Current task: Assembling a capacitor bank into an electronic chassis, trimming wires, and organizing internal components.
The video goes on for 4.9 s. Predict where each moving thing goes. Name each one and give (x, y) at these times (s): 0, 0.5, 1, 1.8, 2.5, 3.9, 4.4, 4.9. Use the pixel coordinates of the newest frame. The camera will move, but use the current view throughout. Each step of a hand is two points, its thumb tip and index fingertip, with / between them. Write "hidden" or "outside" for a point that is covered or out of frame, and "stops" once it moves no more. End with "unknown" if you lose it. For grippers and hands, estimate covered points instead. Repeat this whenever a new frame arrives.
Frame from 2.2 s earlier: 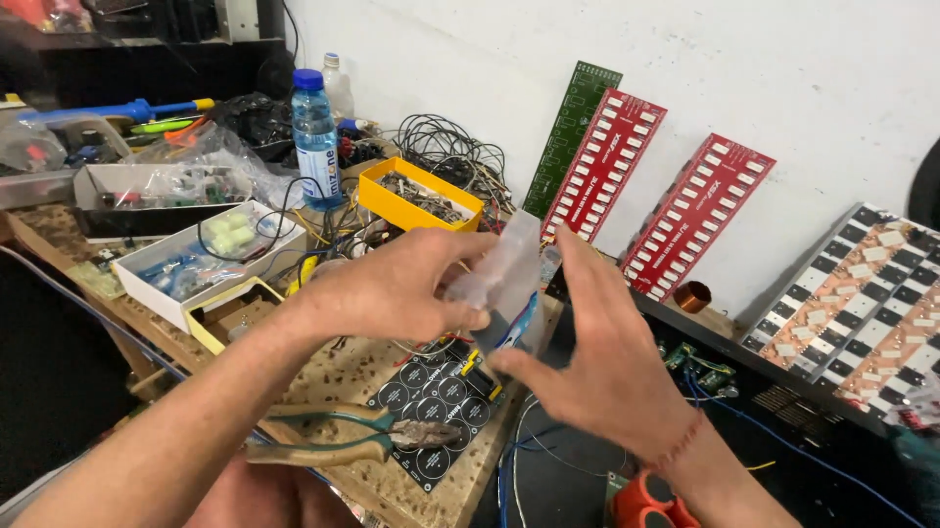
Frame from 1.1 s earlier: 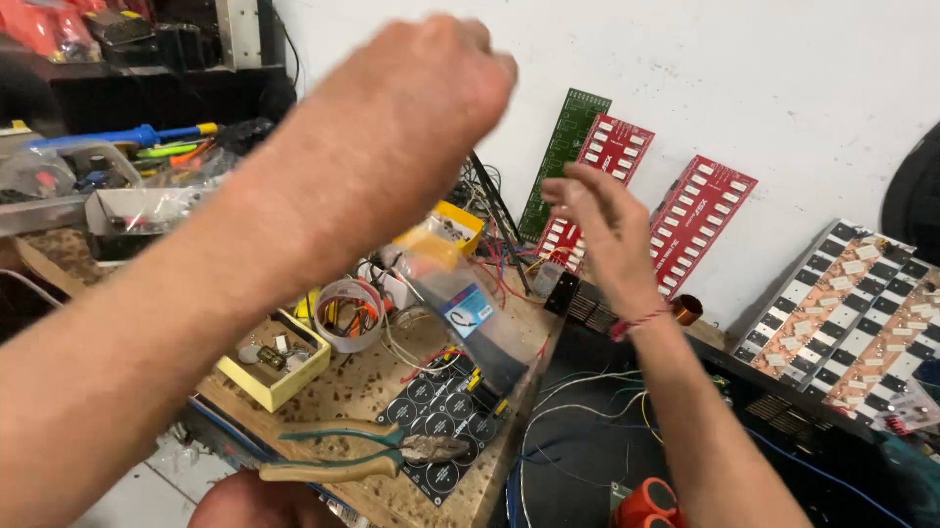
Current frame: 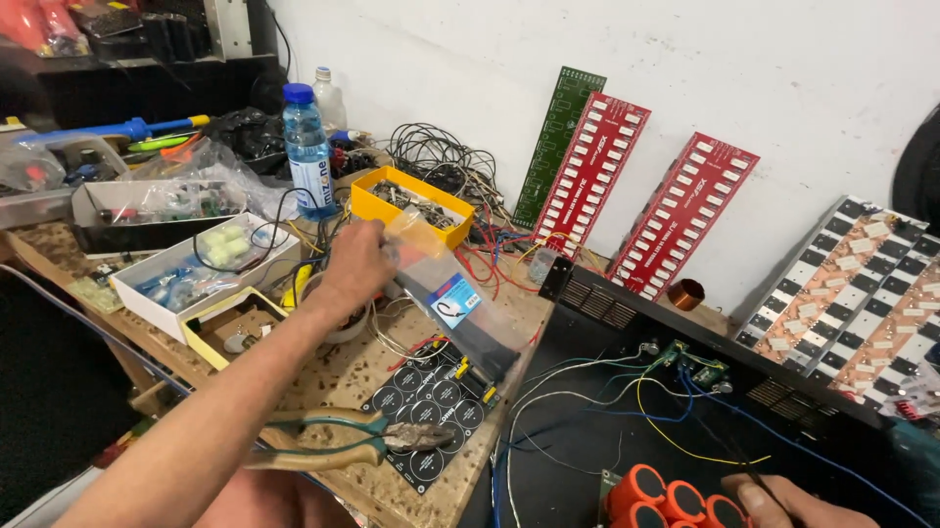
clear plastic bag of cable ties: (449, 298) (493, 289) (473, 299) (435, 280) (462, 254) (444, 256) stops
bunch of black cable ties: (746, 469) (616, 253) (503, 232) (496, 239) (454, 190) (510, 246) stops
single black cable tie: hidden hidden hidden hidden hidden (368, 207) (385, 215) (383, 202)
left hand: (389, 253)/(384, 245) (455, 252)/(467, 189) (399, 266)/(426, 220) (340, 260)/(325, 201) (352, 339)/(321, 298) (331, 131)/(328, 95) (347, 155)/(335, 122) (353, 87)/(354, 76)
right hand: (738, 477)/(716, 466) (590, 300)/(586, 281) (482, 257)/(476, 266) (485, 280)/(483, 281) (474, 212)/(484, 227) (483, 273)/(481, 270) stops

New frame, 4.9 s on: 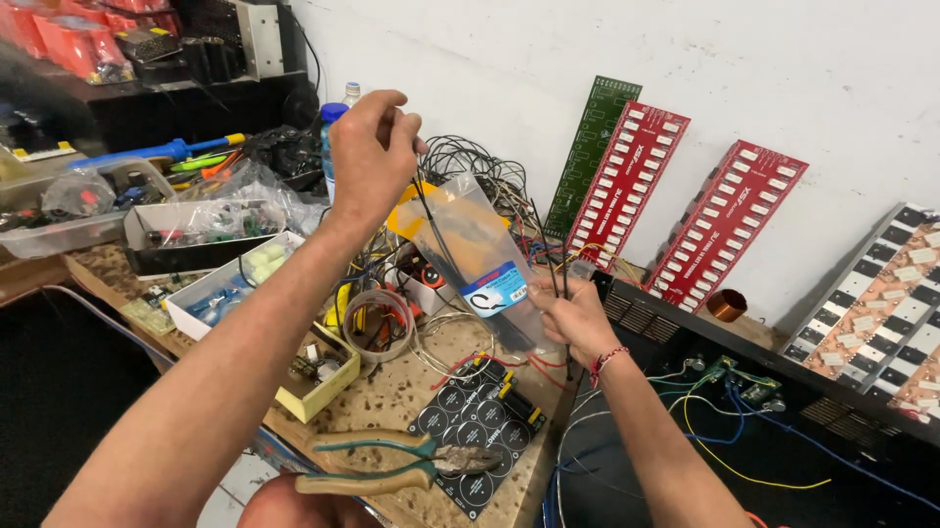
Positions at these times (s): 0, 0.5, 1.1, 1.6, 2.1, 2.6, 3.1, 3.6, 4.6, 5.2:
clear plastic bag of cable ties: (485, 267) (487, 260) (465, 286) stops
bunch of black cable ties: (558, 271) (559, 275) (740, 378) (834, 471) (937, 475) (877, 448) (865, 433) (875, 441) (878, 447) (884, 455)
single black cable tie: (435, 227) (515, 285) (680, 402) (772, 446) (834, 475) hidden hidden hidden hidden hidden
right hand: (528, 291)/(525, 292) (531, 284)/(530, 278) (680, 406)/(645, 391) (769, 478)/(759, 493) (865, 488)/(840, 467) (913, 476)/(873, 498) (894, 484)/(869, 496) (907, 496)/(883, 507) (913, 494)/(888, 511) (918, 497)/(878, 500)

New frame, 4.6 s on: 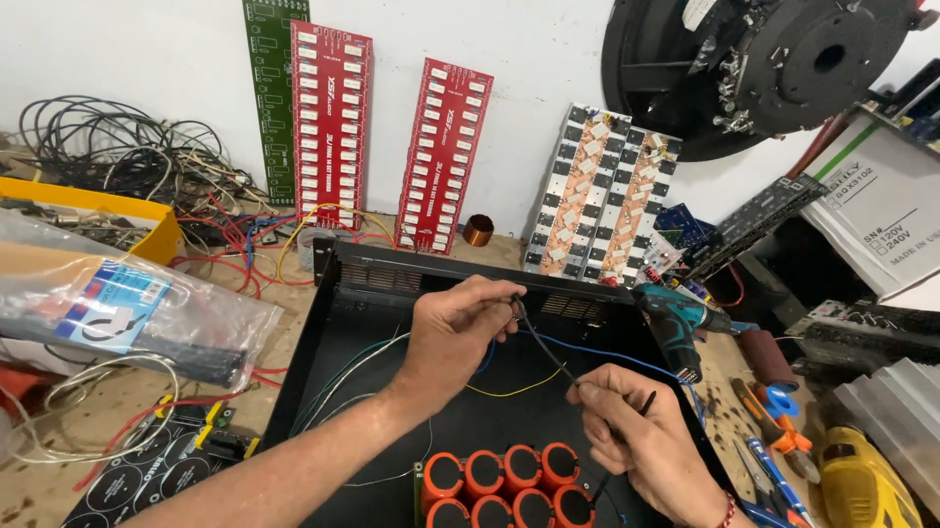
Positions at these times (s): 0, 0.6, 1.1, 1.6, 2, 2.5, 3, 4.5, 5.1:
bunch of black cable ties: (549, 349) (554, 355) (558, 359) (564, 374) (567, 383) (565, 389) (568, 378) (573, 401) (572, 399)
left hand: (507, 307)/(525, 292) (527, 339)/(540, 312) (539, 337)/(545, 294) (548, 352)/(535, 281) (560, 379)/(552, 322) (548, 393)/(555, 338) (448, 319)/(488, 274) (542, 385)/(559, 392) (543, 386)/(554, 400)
right hand: (582, 379)/(568, 403) (584, 382)/(561, 397) (576, 388)/(547, 402) (582, 387)/(554, 405) (581, 395)/(566, 423) (570, 394)/(564, 429) (580, 379)/(580, 413) (586, 417)/(579, 408) (588, 416)/(583, 406)

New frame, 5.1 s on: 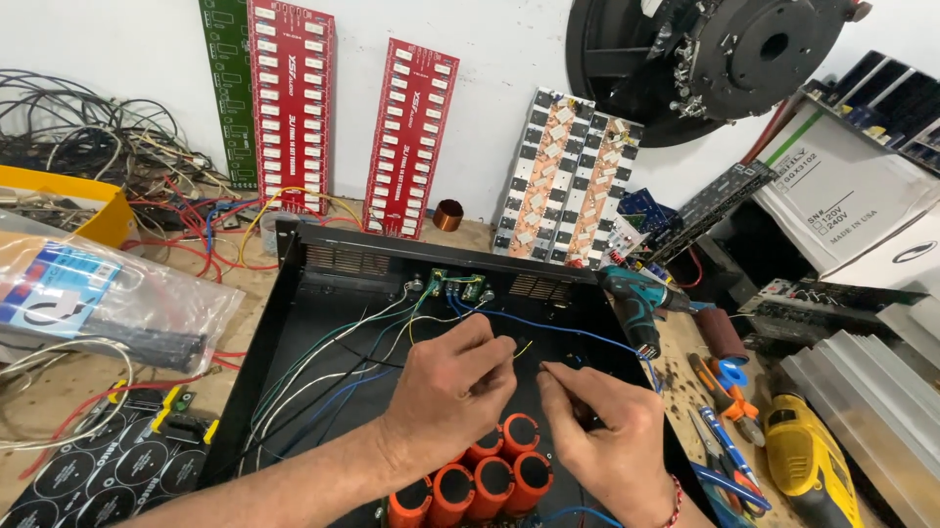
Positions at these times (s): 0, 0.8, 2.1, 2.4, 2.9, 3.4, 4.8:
bunch of black cable ties: (529, 365) (525, 371) (524, 370) (520, 367) (527, 362) (480, 413) (508, 407)
left hand: (502, 353)/(511, 365) (496, 345)/(509, 347) (500, 364)/(505, 372) (473, 352)/(481, 358) (414, 384)/(412, 383) (368, 431)/(411, 409) (429, 510)/(414, 517)
right hand: (544, 380)/(540, 372) (533, 379)/(522, 405) (539, 367)/(528, 399) (541, 372)/(543, 409) (621, 355)/(606, 356) (558, 437)/(540, 431) (564, 431)/(546, 427)

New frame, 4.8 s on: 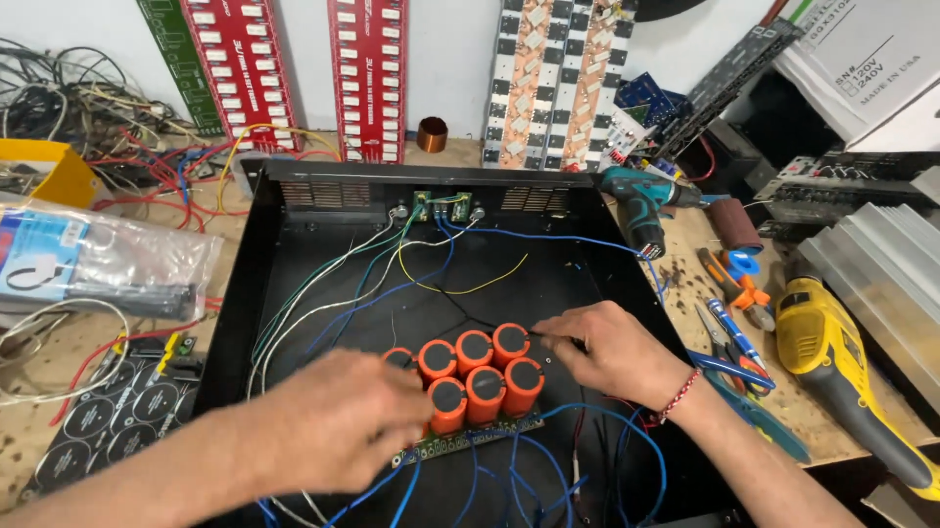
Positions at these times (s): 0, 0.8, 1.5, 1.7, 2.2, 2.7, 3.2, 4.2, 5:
bunch of black cable ties: (485, 323) (446, 330) (492, 329) (505, 320) (531, 327) (522, 327) (521, 327) (521, 328) (518, 339)
left hand: (406, 426)/(391, 433) (356, 454)/(359, 454) (512, 421)/(522, 420) (526, 414)/(528, 409) (520, 429)/(517, 432) (518, 438)/(516, 439) (521, 433)/(514, 437) (516, 432)/(522, 433) (407, 413)/(423, 327)
right hand: (549, 340)/(532, 338) (518, 337)/(487, 337) (574, 351)/(557, 356) (584, 366)/(551, 347) (622, 365)/(577, 353) (627, 372)/(570, 362) (625, 375)/(567, 366) (583, 378)/(580, 382) (585, 390)/(573, 394)

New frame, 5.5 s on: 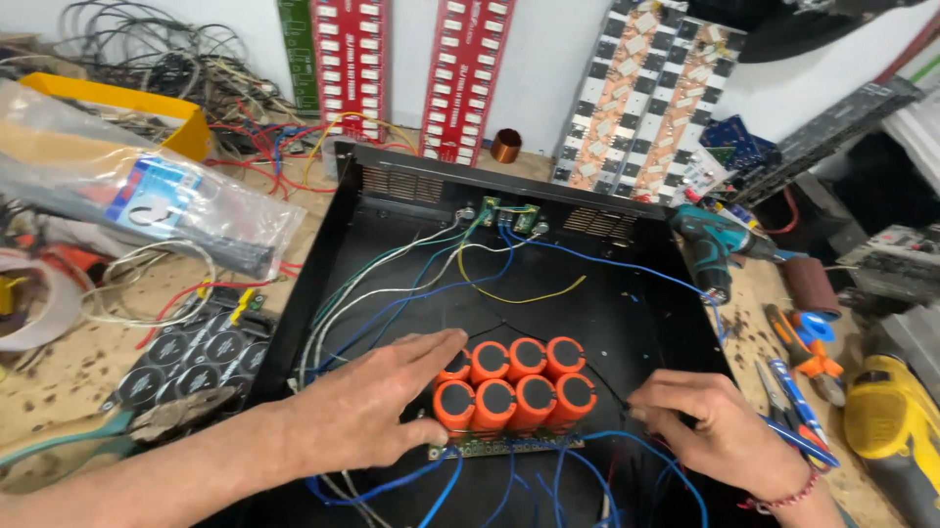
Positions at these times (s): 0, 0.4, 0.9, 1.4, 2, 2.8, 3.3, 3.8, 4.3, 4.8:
bunch of black cable ties: (580, 359) (651, 404) (651, 402) (639, 415) (611, 415) (610, 443) (631, 456) (634, 430) (628, 409) (573, 407)
left hand: (447, 439)/(464, 334) (658, 432)/(631, 398) (636, 398)/(613, 408) (600, 406)/(580, 416) (444, 443)/(557, 422) (376, 416)/(458, 442) (596, 450)/(575, 445) (582, 444)/(561, 442) (534, 440)/(609, 380) (527, 417)/(557, 373)
right hand: (638, 408)/(624, 413) (657, 402)/(644, 412) (665, 399)/(662, 417) (676, 419)/(677, 434) (673, 428)/(663, 433) (649, 460)/(666, 478) (665, 475)/(684, 498) (654, 501)/(695, 520) (683, 455)/(650, 433) (595, 439)/(569, 424)

